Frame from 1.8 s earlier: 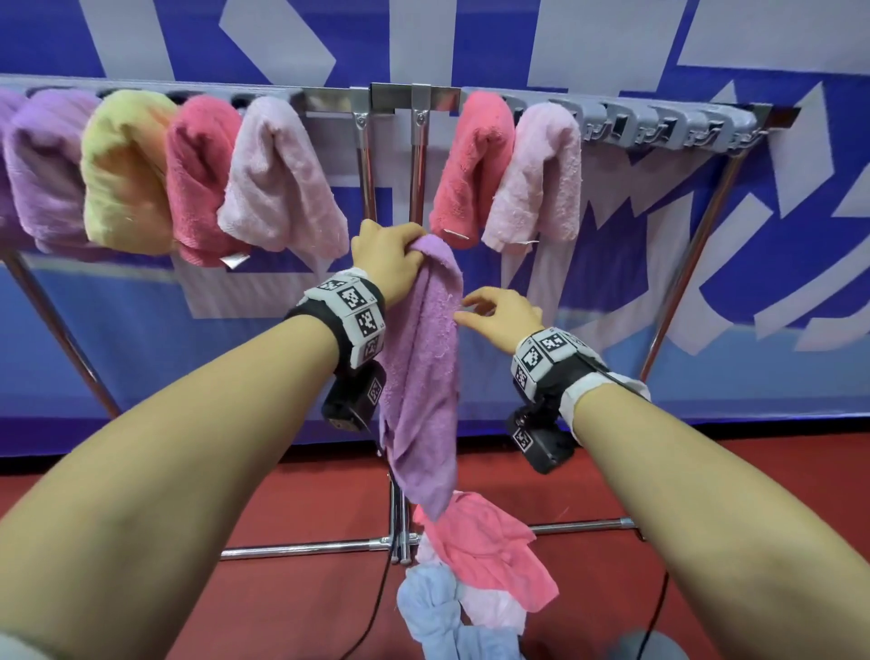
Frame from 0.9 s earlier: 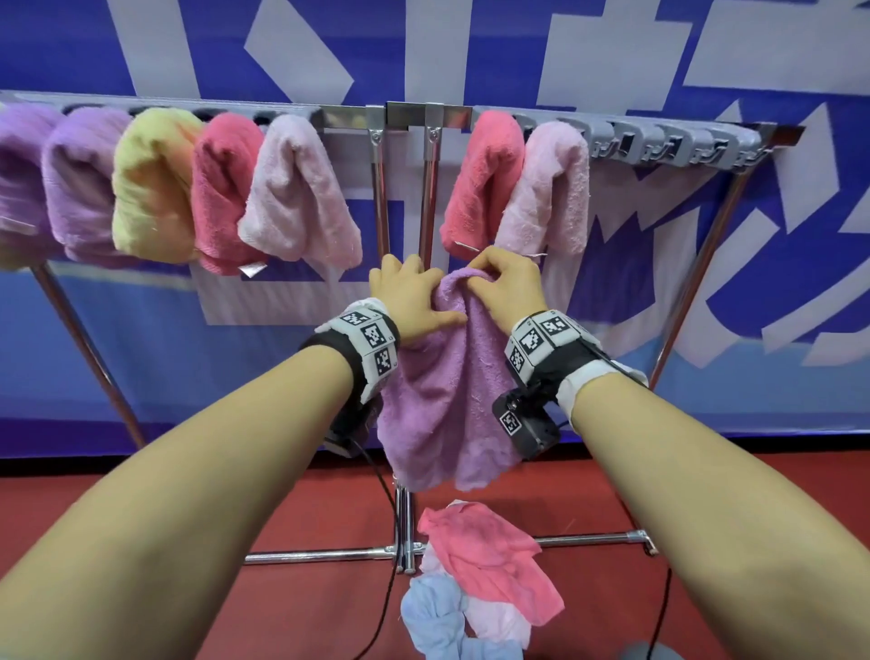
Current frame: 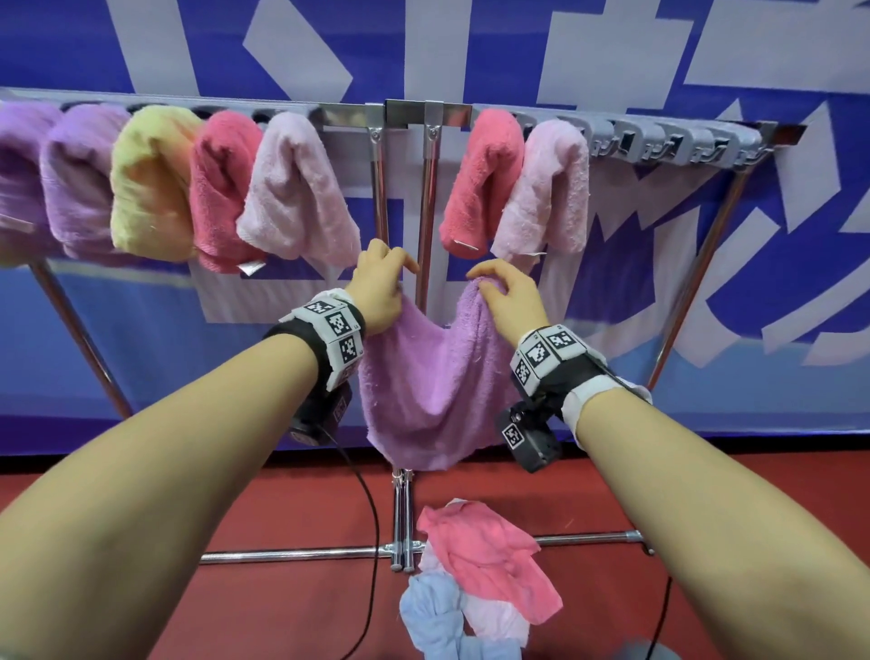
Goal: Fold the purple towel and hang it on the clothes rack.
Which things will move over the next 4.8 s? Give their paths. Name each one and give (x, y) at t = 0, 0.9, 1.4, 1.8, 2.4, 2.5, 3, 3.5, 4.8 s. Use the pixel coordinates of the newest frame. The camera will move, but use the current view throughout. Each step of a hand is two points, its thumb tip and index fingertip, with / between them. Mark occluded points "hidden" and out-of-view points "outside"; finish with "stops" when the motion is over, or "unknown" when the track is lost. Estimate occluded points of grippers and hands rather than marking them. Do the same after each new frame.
purple towel: (432, 385) (442, 378) (458, 389) (453, 392) (448, 375) (451, 376) (444, 361) (446, 369) (451, 376)
left hand: (386, 286)/(410, 270) (403, 248)/(424, 236) (374, 241)/(388, 231) (351, 259)/(374, 253) (359, 258)/(362, 255) (354, 257)/(359, 256) (352, 265)/(353, 244) (361, 296)/(362, 266) (343, 282)/(352, 278)
right hand: (485, 287)/(467, 279) (494, 277)/(489, 258) (549, 251)/(546, 247) (544, 277)/(534, 260) (563, 279)/(555, 275) (563, 281)/(556, 273) (569, 286)/(552, 277) (564, 285)/(562, 282) (588, 294)/(566, 286)

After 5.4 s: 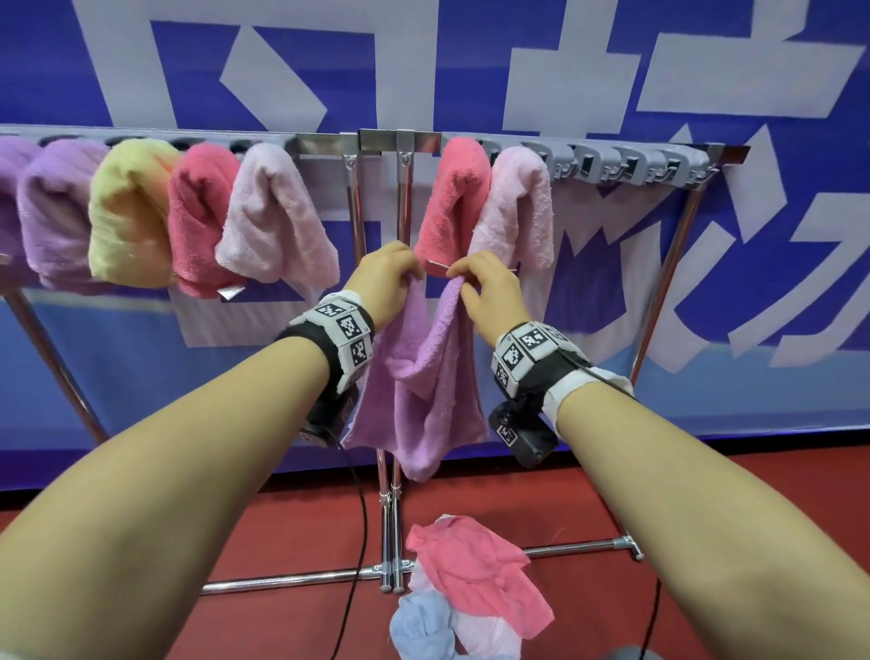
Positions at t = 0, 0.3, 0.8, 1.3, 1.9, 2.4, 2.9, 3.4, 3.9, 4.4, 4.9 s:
purple towel: (424, 374) (424, 397) (425, 385) (441, 382) (416, 380) (441, 389) (415, 381) (425, 381) (436, 386) (437, 389) (423, 389)
left hand: (397, 276)/(416, 277) (422, 273)/(431, 271) (439, 276)/(409, 283) (405, 305)/(403, 303) (402, 284)/(389, 278) (397, 284)/(401, 279) (370, 273)/(386, 269) (414, 273)/(426, 254) (438, 288)/(438, 243) (411, 287)/(418, 277) (401, 291)/(413, 279)
right hand: (467, 287)/(451, 281) (451, 281)/(444, 272) (447, 289)/(439, 284) (475, 280)/(476, 273) (485, 289)/(474, 276) (491, 290)/(466, 288) (464, 294)/(435, 281) (441, 279)/(432, 253) (446, 286)/(453, 276) (446, 301)/(451, 287) (457, 304)/(441, 288)

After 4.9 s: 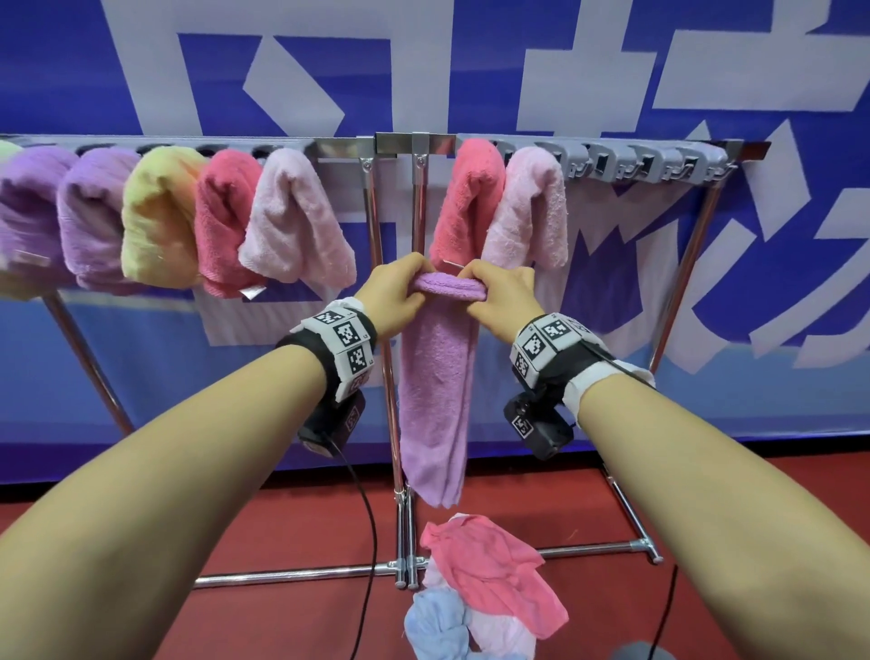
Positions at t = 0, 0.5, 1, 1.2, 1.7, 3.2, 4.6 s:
purple towel: (438, 385) (457, 344) (416, 357) (435, 350) (466, 275) (585, 192) (587, 184)
left hand: (417, 290)/(429, 278) (443, 307)/(430, 291) (431, 278)/(428, 270) (435, 280)/(430, 266) (431, 261)/(435, 248) (588, 171)/(571, 192) (586, 149)/(583, 160)
right hand: (471, 302)/(456, 286) (491, 263)/(470, 238) (451, 304)/(454, 277) (465, 277)/(458, 278) (515, 273)/(501, 239) (631, 183)/(622, 157) (617, 169)/(613, 139)

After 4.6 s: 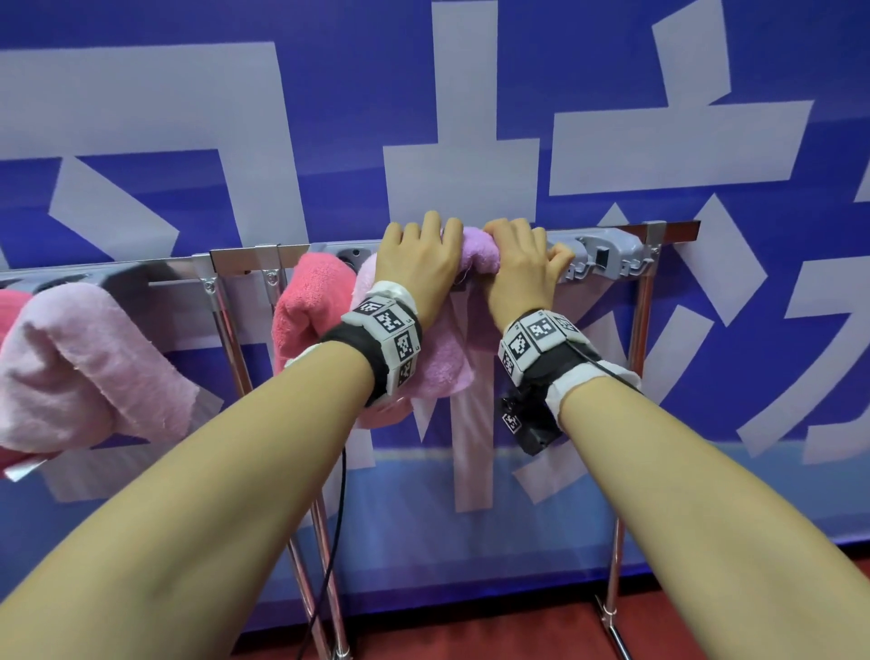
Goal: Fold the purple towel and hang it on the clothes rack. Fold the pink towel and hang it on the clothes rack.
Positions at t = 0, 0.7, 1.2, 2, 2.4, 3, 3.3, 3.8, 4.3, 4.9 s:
purple towel: (455, 299) (456, 317) (456, 328) (446, 337) stops
left hand: (436, 261)/(442, 272) (420, 290)/(422, 280) (444, 331)/(429, 280) (358, 489)/(357, 478) (345, 603)/(346, 598) outside outside outside (310, 599)/(317, 600) (213, 564)/(217, 563)
right hand: (498, 275)/(484, 241) (490, 301)/(472, 260) (475, 339)/(480, 285) (408, 486)/(405, 480) (386, 590)/(383, 587) outside outside outside (340, 655)/(345, 607) (309, 543)/(308, 525)

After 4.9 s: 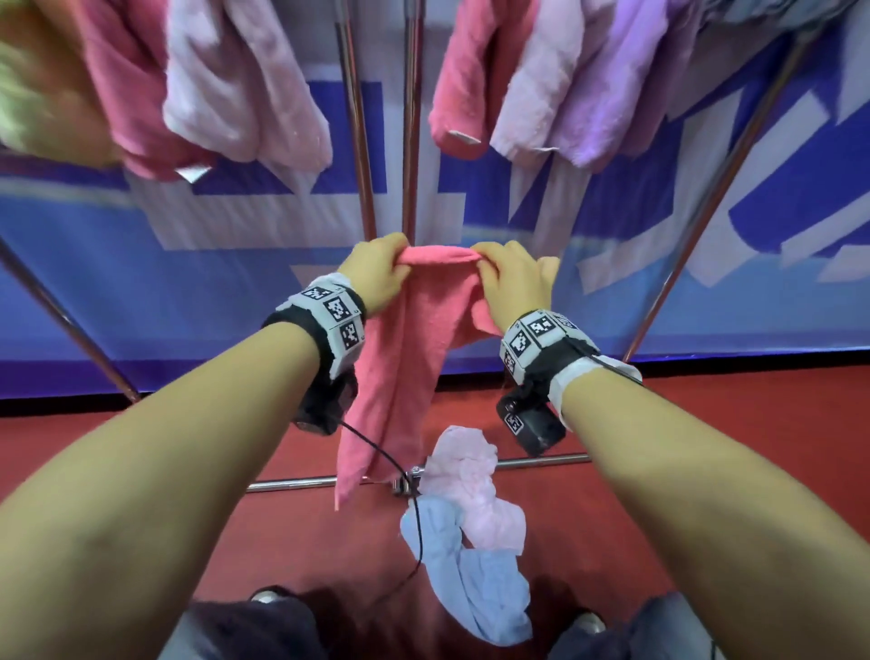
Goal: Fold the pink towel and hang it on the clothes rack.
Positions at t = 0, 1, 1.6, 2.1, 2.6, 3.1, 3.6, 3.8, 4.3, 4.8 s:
bright pink towel: (405, 361) (406, 304) (449, 285) (395, 280) (431, 338) (410, 299) (439, 266) (443, 277) (415, 334) (415, 288)
left hand: (402, 261)/(400, 265) (430, 190)/(405, 147) (419, 148)/(435, 140) (385, 145)/(394, 143) (375, 173)/(405, 138) (413, 128)/(409, 103) (397, 178)/(380, 186) (362, 150)/(361, 153) (357, 135)/(354, 130) (414, 130)/(420, 110)
right hand: (482, 252)/(471, 244) (490, 212)/(478, 211) (461, 168)/(461, 170) (466, 165)/(454, 170) (406, 209)/(415, 180) (413, 161)/(419, 181) (461, 131)/(461, 132) (479, 151)/(488, 147) (521, 194)/(504, 188) (424, 151)/(417, 147)

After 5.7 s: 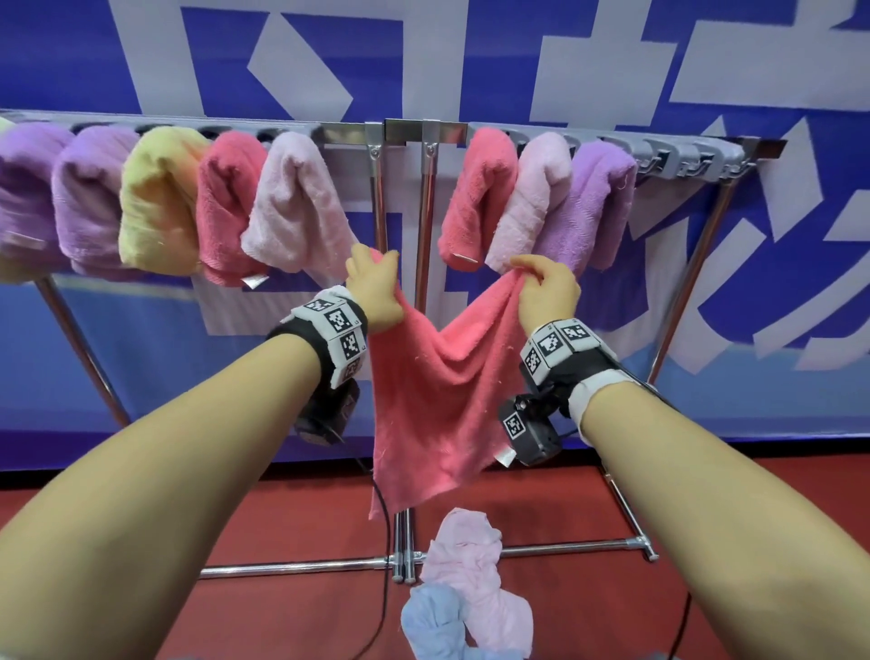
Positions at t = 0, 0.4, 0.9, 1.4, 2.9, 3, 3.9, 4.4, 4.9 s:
bright pink towel: (439, 388) (436, 390) (443, 366) (447, 371) (445, 374) (445, 368) (464, 384) (448, 377) (476, 371)
left hand: (393, 301)/(394, 261) (369, 266)/(372, 262) (347, 256)/(354, 240) (345, 252)/(351, 239) (327, 276)/(333, 267) (331, 267)/(341, 266) (460, 251)/(464, 217) (448, 260)/(449, 235) (453, 293)/(448, 253)
right hand: (529, 280)/(511, 259) (560, 270)/(548, 246) (572, 279)/(572, 265) (559, 282)/(564, 268) (578, 285)/(563, 276) (565, 283)/(544, 273) (479, 266)/(469, 223) (470, 269)/(481, 270) (490, 241)/(511, 245)

